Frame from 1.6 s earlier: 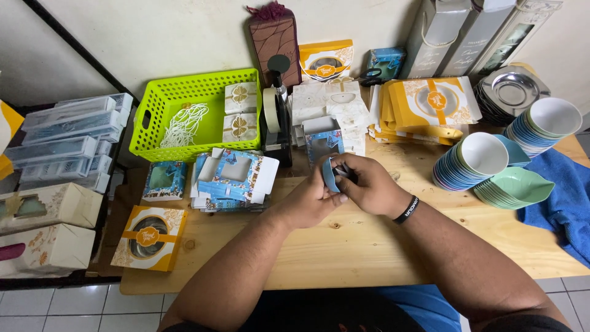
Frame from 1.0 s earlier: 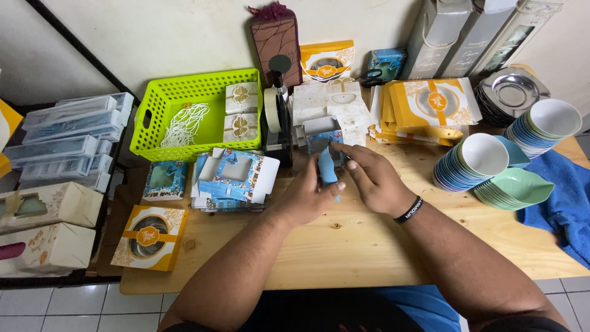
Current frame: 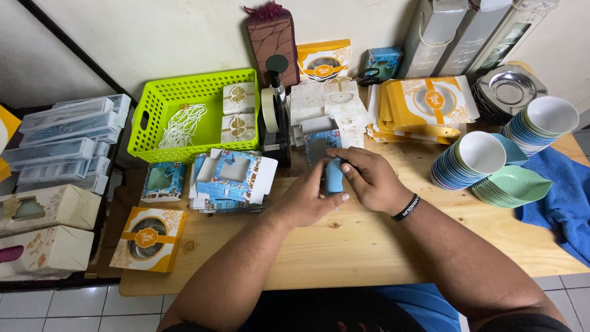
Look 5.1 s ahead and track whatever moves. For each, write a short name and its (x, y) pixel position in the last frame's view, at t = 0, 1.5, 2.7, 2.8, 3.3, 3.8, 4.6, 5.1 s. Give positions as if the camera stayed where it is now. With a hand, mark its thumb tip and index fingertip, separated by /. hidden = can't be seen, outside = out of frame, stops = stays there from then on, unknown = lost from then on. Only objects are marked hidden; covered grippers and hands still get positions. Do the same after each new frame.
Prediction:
blue leaf-shaped dish: (334, 176) (334, 184) (333, 188) stops
left hand: (346, 199)/(337, 167) (344, 203)/(344, 179) (330, 189)/(343, 179) (331, 190)/(343, 180) (332, 192)/(343, 180) (335, 198)/(346, 183) (338, 195)/(342, 180) (340, 196)/(340, 181)
right hand: (343, 160)/(327, 150) (343, 157)/(332, 159) stops

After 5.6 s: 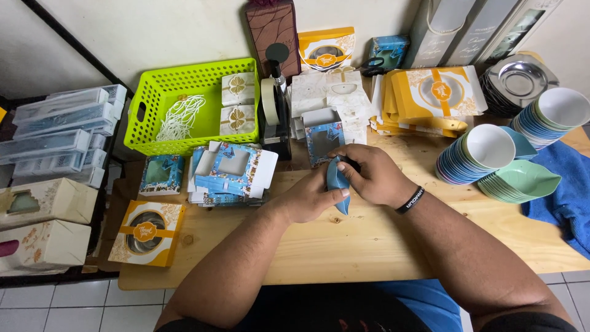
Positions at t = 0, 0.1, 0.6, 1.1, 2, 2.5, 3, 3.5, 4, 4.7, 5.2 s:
right hand: (338, 160)/(331, 155) (338, 160)/(331, 156) (336, 160)/(330, 154) (337, 160)/(330, 155) (337, 159)/(331, 155) (336, 157)/(329, 156) (334, 162)/(332, 162) (344, 151)/(335, 144) stops

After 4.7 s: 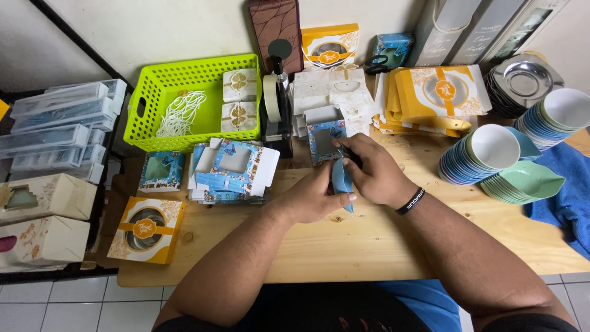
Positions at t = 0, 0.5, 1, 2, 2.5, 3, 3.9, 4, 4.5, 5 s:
blue leaf-shaped dish: (342, 182) (342, 181) (343, 182) (343, 184) (342, 185) (343, 190) (348, 197) (349, 196) (350, 199) (353, 201)
small black-handled knife: (351, 155) (353, 155) (354, 156) (351, 161) (350, 161) (348, 163) (356, 170) stops
left hand: (354, 196)/(345, 166) (353, 196)/(344, 166) (356, 196)/(345, 167) (357, 198)/(344, 172) (357, 197)/(344, 172) (360, 211)/(347, 181) (355, 215)/(353, 177) (358, 215)/(356, 175) (357, 218)/(356, 185) (358, 218)/(359, 192)
right hand: (345, 158)/(335, 143) (345, 155)/(336, 144) (344, 153)/(334, 148) (339, 157)/(333, 158) (338, 158)/(331, 159) (339, 160)/(335, 163) (355, 147)/(337, 149) (356, 150)/(337, 149) (359, 155)/(343, 142) (352, 150)/(335, 149)

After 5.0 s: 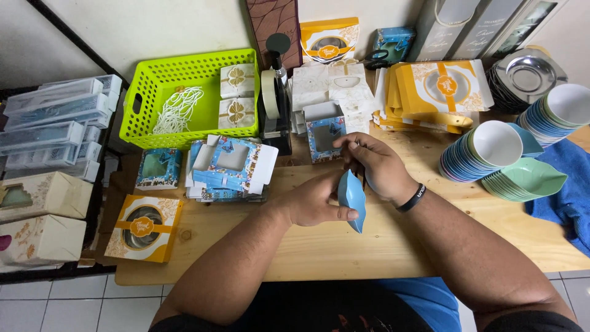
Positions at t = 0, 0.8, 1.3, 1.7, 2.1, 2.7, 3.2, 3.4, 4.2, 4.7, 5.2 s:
small black-handled knife: (359, 166) (344, 151) (348, 156) stops
left hand: (357, 215)/(358, 190) (357, 217)/(354, 176) (359, 217)/(355, 174) (358, 219)/(353, 174) (356, 218)/(352, 175) (355, 219)/(351, 177) stops
right hand: (352, 146)/(334, 145) (339, 152)/(327, 156) (341, 149)/(328, 155) (338, 153)/(331, 158) (337, 157)/(334, 161) stops

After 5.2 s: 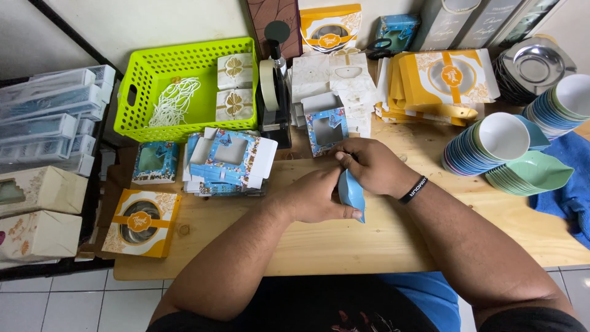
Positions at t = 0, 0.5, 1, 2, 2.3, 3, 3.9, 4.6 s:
blue leaf-shaped dish: (351, 193) (351, 192) (352, 193) (351, 194) (351, 194) (352, 193) (337, 162) (341, 169)
small black-handled knife: (347, 153) (346, 153) (347, 153) (346, 154) (347, 154) (348, 154) (355, 143) (356, 141)
left hand: (357, 215)/(349, 173) (356, 214)/(350, 175) (357, 216)/(349, 179) (356, 214)/(348, 178) (356, 214)/(348, 177) (357, 214)/(350, 174) (352, 183)/(334, 151) (354, 191)/(339, 160)
right hand: (335, 152)/(331, 152) (335, 152)/(331, 153) (336, 152)/(331, 153) (335, 153)/(329, 153) (336, 153)/(329, 153) (337, 152)/(331, 152) (350, 154)/(337, 129) (350, 146)/(344, 130)

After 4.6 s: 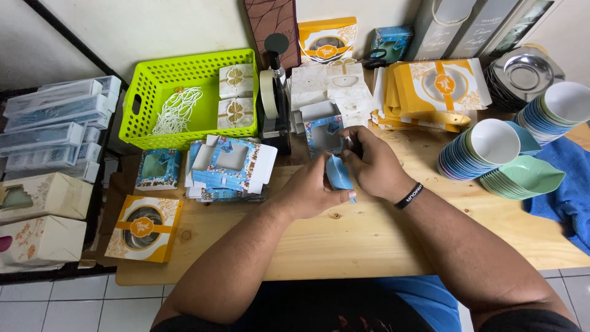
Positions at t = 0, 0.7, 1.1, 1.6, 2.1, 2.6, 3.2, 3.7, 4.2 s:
blue leaf-shaped dish: (339, 174) (340, 175) (338, 172) (335, 172) (329, 165) (331, 162) (332, 165) stops
small black-handled knife: (354, 148) (351, 151) (352, 156) (352, 153) (345, 152) (343, 149) (344, 151) (343, 151) (351, 151)
left hand: (352, 196)/(337, 166) (354, 198)/(338, 163) (352, 195)/(335, 161) (354, 188)/(336, 156) (347, 181)/(334, 155) (346, 180)/(335, 144) (344, 187)/(337, 147) stops
right hand: (347, 152)/(341, 136) (340, 149)/(334, 147) (339, 157)/(335, 151) (346, 147)/(331, 145) (341, 157)/(333, 133) (345, 152)/(331, 135) (343, 148)/(328, 139) (342, 149)/(327, 142) (345, 154)/(334, 135)

